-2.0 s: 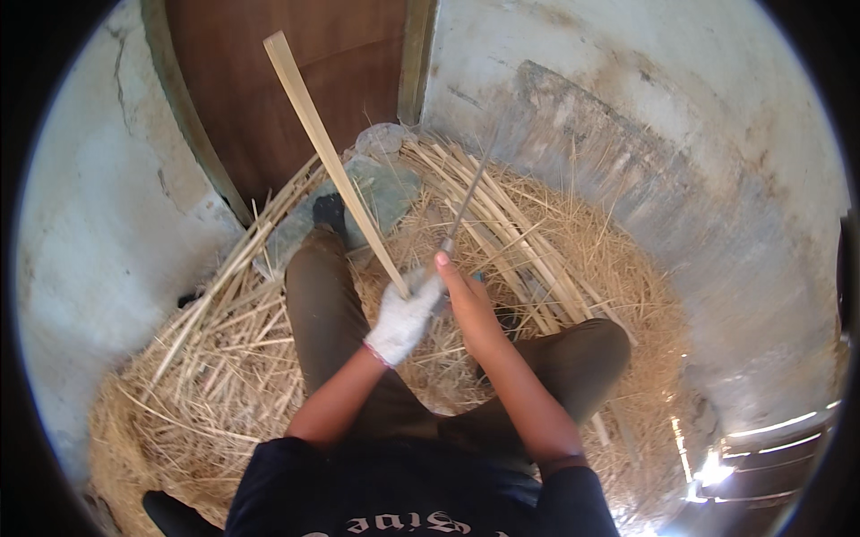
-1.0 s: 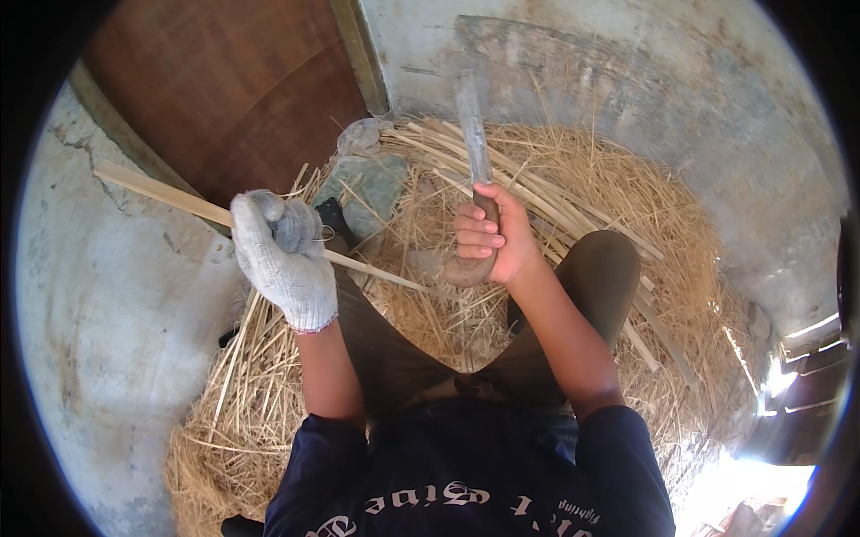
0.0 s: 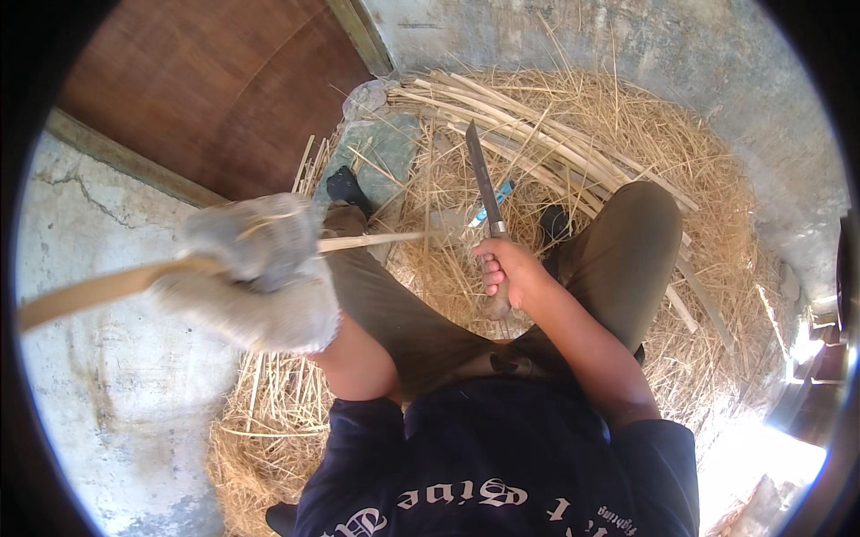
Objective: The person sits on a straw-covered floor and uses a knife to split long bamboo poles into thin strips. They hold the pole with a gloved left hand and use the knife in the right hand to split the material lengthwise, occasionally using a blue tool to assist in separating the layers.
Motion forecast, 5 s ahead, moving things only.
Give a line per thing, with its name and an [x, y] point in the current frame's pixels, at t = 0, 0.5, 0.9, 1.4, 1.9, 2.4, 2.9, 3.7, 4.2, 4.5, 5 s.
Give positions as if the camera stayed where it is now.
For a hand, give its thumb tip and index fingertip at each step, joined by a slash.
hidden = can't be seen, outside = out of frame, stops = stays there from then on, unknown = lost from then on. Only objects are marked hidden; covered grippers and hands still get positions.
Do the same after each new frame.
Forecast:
long bamboo strip: [222, 263] [317, 129] [277, 194] [282, 176] [293, 153] [298, 152] [316, 163] [322, 148] [318, 150] [310, 151] [301, 153]
machete with wooden handle: [494, 219] [471, 191] [441, 249] [458, 254] [446, 246] [444, 251] [464, 253] [456, 253] [455, 258] [457, 240] [457, 249]
left hand: [157, 312]/[255, 288] [284, 122]/[345, 149] [240, 211]/[302, 214] [232, 186]/[293, 192] [263, 154]/[315, 169] [274, 151]/[316, 166] [298, 166]/[346, 181] [310, 153]/[352, 173] [305, 156]/[349, 173] [299, 156]/[342, 171] [289, 158]/[335, 174]
right hand: [475, 249]/[492, 253] [449, 230]/[462, 249] [443, 286]/[450, 298] [454, 280]/[458, 291] [448, 273]/[452, 282] [446, 277]/[452, 287] [463, 276]/[468, 287] stops

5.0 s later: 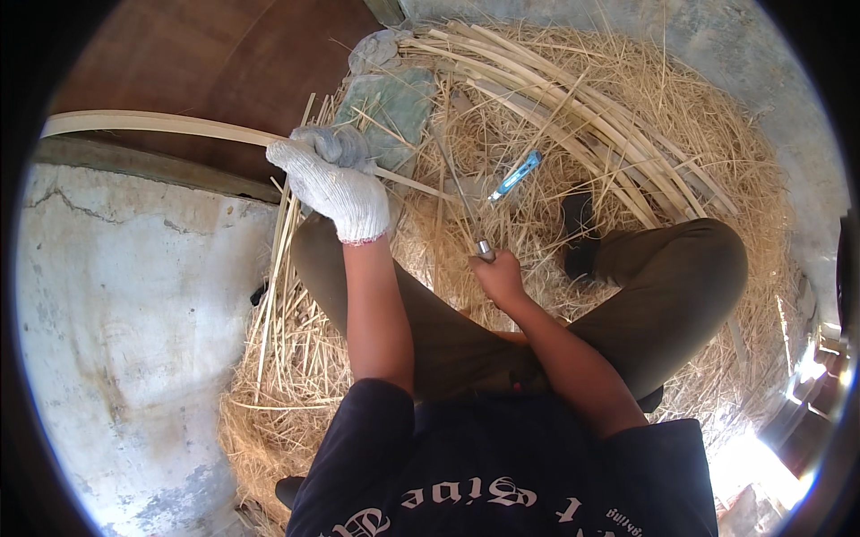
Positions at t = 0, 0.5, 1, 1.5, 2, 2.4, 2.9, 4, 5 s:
long bamboo strip: [275, 141] [278, 141] [294, 137] [260, 195] [287, 210] [282, 219] [276, 270] [256, 303] [218, 265]
machete with wooden handle: [474, 226] [476, 230] [477, 228] [459, 218] [462, 209] [500, 222] [507, 233] [497, 238] [412, 133]
left hand: [259, 151]/[322, 161] [261, 152]/[323, 154] [283, 148]/[338, 158] [206, 223]/[277, 206] [185, 258]/[240, 232] [171, 273]/[227, 250] [145, 353]/[178, 347] [161, 423]/[200, 402] [193, 289]/[237, 266]
right hand: [474, 260]/[479, 271] [480, 262]/[485, 269] [475, 262]/[483, 269] [471, 263]/[478, 266] [469, 254]/[476, 260] [487, 248]/[488, 257] [492, 250]/[496, 262] [492, 252]/[499, 260] [444, 148]/[446, 135]

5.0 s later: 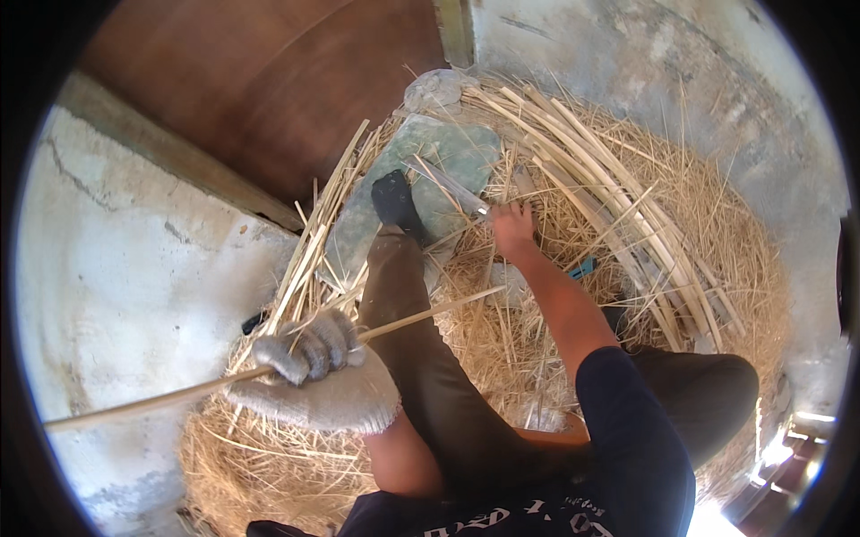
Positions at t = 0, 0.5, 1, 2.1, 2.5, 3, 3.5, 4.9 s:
long bamboo strip: [269, 371] [252, 355] [253, 360] [274, 325] outside [743, 274] [725, 244] [669, 305]
blue utility knife: [578, 270] [578, 270] [561, 281] [622, 265] [560, 223] [793, 323] [779, 170] [736, 233]
left hand: [227, 393]/[301, 380] [230, 374]/[299, 359] [221, 375]/[279, 363] [237, 328]/[303, 334] outside/[334, 532] [766, 235]/[732, 298] [661, 351]/[658, 369] [653, 384]/[637, 416]
right hand: [493, 223]/[498, 209] [568, 290]/[555, 265] [570, 275]/[560, 263] [583, 271]/[568, 252] [514, 209]/[511, 203] [804, 231]/[749, 181] [755, 122]/[753, 119] [710, 168]/[712, 197]

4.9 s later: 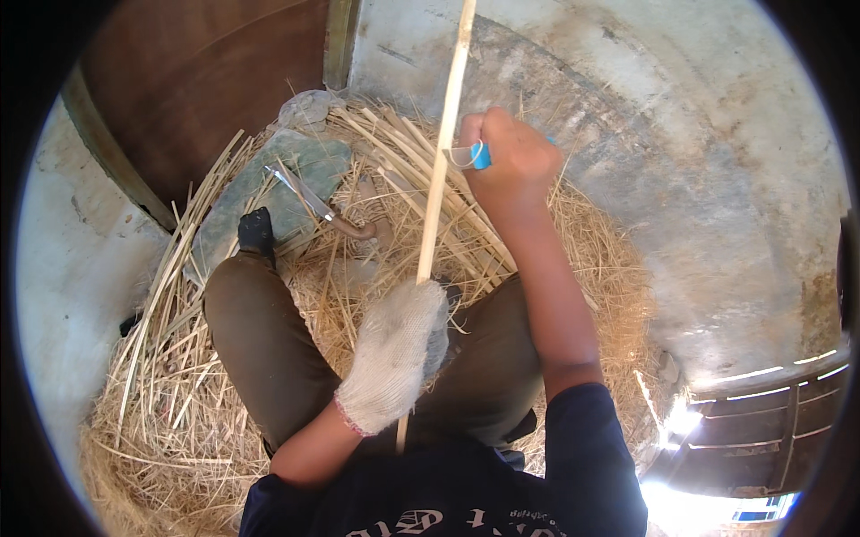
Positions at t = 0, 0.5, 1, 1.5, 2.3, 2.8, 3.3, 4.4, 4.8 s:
long bamboo strip: [434, 215] [438, 212] [437, 218] [553, 221] [367, 214] [382, 222] [370, 230] [395, 234] [395, 235]
blue utility knife: [489, 154] [485, 163] [470, 163] [612, 123] [408, 187] [411, 169] [416, 154] [455, 147] [462, 154]
left hand: [436, 284]/[433, 321] [439, 295]/[434, 334] [443, 293]/[438, 332] [505, 335]/[492, 366] [386, 259]/[399, 279] [400, 268]/[414, 285] [380, 276]/[371, 263] [393, 280]/[381, 269] [392, 287]/[385, 281]
right hand: [477, 123]/[477, 142] [453, 135]/[465, 147] [452, 129]/[465, 149] [599, 109]/[591, 126] [390, 163]/[402, 173] [398, 147]/[409, 159] [413, 133]/[419, 149] [442, 148]/[446, 146] [445, 150]/[450, 154]

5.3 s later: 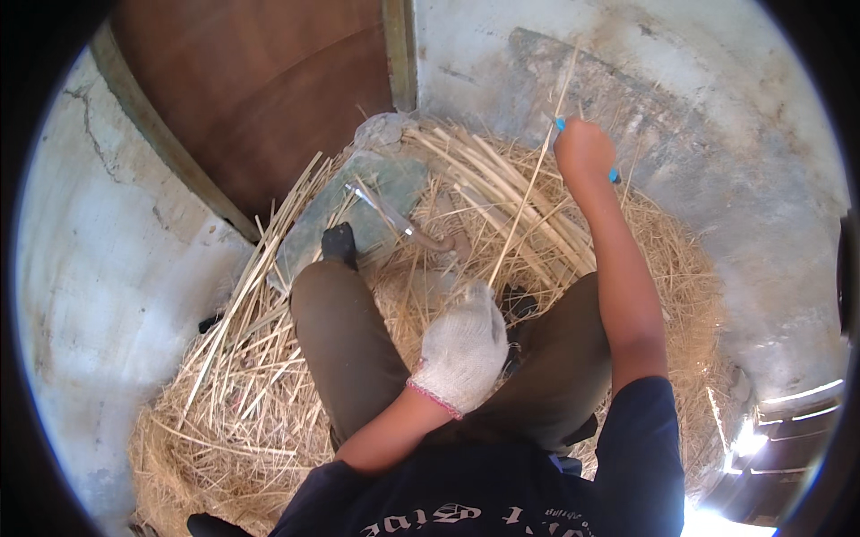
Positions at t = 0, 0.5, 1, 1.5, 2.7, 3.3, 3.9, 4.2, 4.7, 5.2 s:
long bamboo strip: [505, 252] [477, 230] [505, 246] [507, 257] [449, 242] [447, 256] [479, 264] [482, 263] [482, 258] [478, 224]
blue utility knife: [574, 138] [543, 147] [575, 136] [578, 134] [488, 181] [491, 156] [593, 134] [579, 153] [564, 157] [556, 138]
left hand: [491, 306]/[482, 300] [468, 278]/[469, 273] [492, 296]/[483, 296] [491, 314]/[477, 316] [432, 348]/[437, 351] [428, 382]/[435, 384] [431, 404]/[433, 403] [426, 387]/[430, 384] [417, 394]/[413, 380] [475, 210]/[491, 229]
right hand: [564, 134]/[567, 136] [529, 144]/[538, 148] [564, 137]/[570, 144] [573, 142]/[573, 146] [497, 190]/[497, 190] [496, 166]/[496, 168] [584, 140]/[590, 146] [563, 105]/[559, 131] [554, 114]/[542, 130] [539, 127]/[536, 132]

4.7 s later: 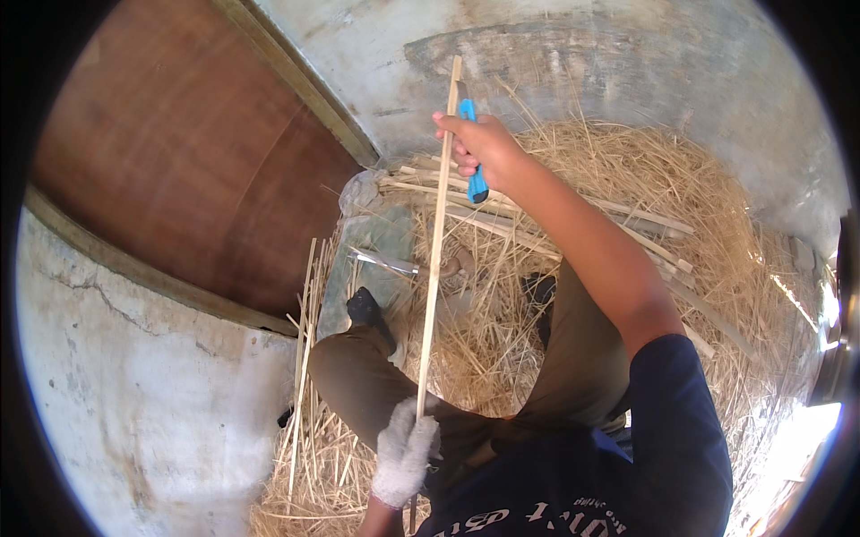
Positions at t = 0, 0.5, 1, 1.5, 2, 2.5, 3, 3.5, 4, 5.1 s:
long bamboo strip: [433, 282] [410, 257] [393, 269] [394, 277] [405, 284] [410, 288] [431, 286] [444, 290] [431, 282] [453, 283]
blue utility knife: [472, 148] [456, 135] [419, 217] [420, 184] [433, 167] [449, 145] [469, 116] [509, 92] [475, 136] [499, 100]
left hand: [431, 418]/[432, 406] [401, 248]/[423, 255] [386, 254]/[403, 264] [388, 257]/[404, 273] [404, 276]/[414, 291] [411, 285]/[419, 302] [429, 290]/[441, 310] [442, 296]/[452, 319] [430, 287]/[442, 305] [452, 296]/[462, 320]
right hand: [437, 118]/[439, 137] [433, 138]/[438, 141] [404, 215]/[416, 213] [421, 188]/[425, 187] [435, 174]/[438, 173] [449, 156]/[456, 157] [464, 129]/[474, 132] [502, 96]/[510, 107] [458, 139]/[465, 136] [482, 104]/[497, 114]

